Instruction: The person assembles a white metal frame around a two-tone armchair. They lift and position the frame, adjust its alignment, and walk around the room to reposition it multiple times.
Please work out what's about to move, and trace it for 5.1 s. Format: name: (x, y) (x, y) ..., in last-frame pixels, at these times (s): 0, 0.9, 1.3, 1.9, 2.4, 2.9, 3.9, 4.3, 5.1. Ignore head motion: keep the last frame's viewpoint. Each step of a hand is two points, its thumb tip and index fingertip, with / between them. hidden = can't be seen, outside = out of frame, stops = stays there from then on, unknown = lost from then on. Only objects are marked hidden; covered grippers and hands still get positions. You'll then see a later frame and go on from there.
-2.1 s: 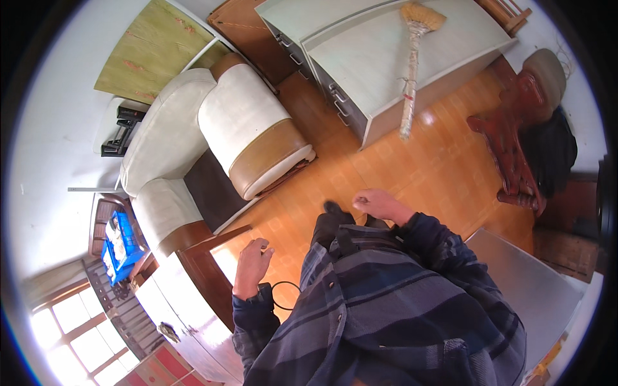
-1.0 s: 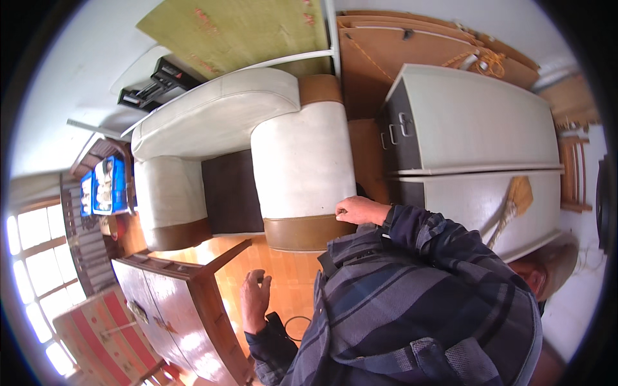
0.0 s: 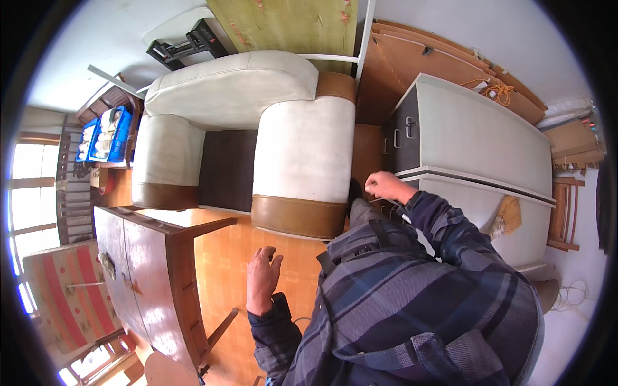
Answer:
white metal frame: (338, 58) (342, 53) (334, 52) (335, 59) (335, 40) (334, 27) (335, 26) (334, 32) (329, 44)
left hand: (279, 257)/(273, 251) (287, 160)/(280, 159) (289, 171)/(283, 169) (286, 184)/(280, 186) (291, 140)/(284, 142) (304, 97)/(296, 98) (300, 95)/(293, 95) (301, 94)/(295, 96) (299, 127)/(293, 128)
right hand: (367, 188)/(368, 187) (363, 4)/(363, 1) outside (367, 4)/(369, 3) outside outside outside outside outside

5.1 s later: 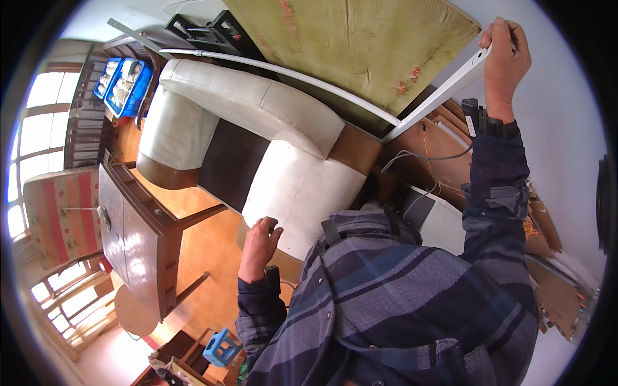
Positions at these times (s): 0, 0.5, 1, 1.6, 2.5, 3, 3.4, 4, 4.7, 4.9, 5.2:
white metal frame: (367, 106) (364, 122) (358, 120) stops
left hand: (280, 230)/(275, 225) (269, 254)/(265, 249) (268, 273)/(264, 270) (235, 290)/(233, 285) (221, 300)/(218, 295) (199, 306)/(197, 302) (187, 302)/(186, 299) (168, 263)/(167, 259) (162, 237)/(163, 233) (162, 234)/(163, 229) (168, 233)/(168, 227)
right hand: (496, 22)/(491, 26) (492, 59)/(485, 57) (474, 110)/(504, 101) (283, 269)/(283, 259) (276, 295)/(280, 288) (229, 307)/(231, 300) (217, 301)/(219, 294) (205, 265)/(208, 258) (202, 262)/(206, 257) (203, 259)/(208, 254) (213, 259)/(219, 254)

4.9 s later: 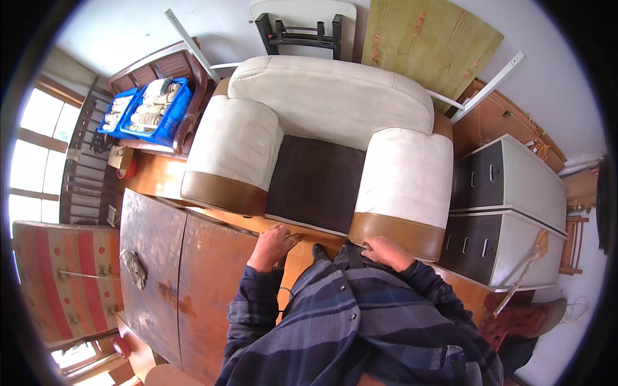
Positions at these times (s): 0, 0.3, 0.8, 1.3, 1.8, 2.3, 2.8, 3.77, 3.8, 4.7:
left hand: (293, 238)/(288, 235) (308, 231)/(302, 227) (316, 213)/(312, 209) (324, 226)/(320, 225) (328, 240)/(323, 235) (331, 234)/(325, 231) (327, 267)/(320, 263) (295, 362)/(290, 358) (296, 365)/(291, 361) outside
right hand: (365, 253)/(367, 246) (378, 247)/(381, 240) (377, 251)/(381, 245) (381, 259)/(384, 252) (386, 245)/(388, 239) (390, 235)/(391, 229) (388, 260)/(388, 253) (317, 337)/(321, 331) (317, 340)/(321, 333) (318, 381)/(315, 375)

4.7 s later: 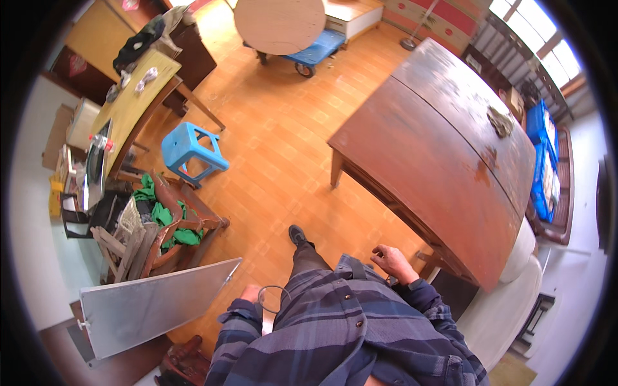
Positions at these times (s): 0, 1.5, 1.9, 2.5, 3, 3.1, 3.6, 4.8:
left hand: (267, 289)/(265, 292) (205, 157)/(207, 162) (221, 120)/(223, 118) (260, 39)/(258, 43) (303, 23)/(298, 26) (306, 24)/(300, 26) (359, 17)/(353, 18) (439, 36)/(437, 37)
right hand: (372, 257)/(375, 252) (291, 93)/(292, 94) (317, 77)/(321, 80) (320, 43)/(323, 47) (361, 34)/(364, 37) (372, 32)/(374, 35) (404, 28)/(405, 32) (469, 58)/(468, 62)

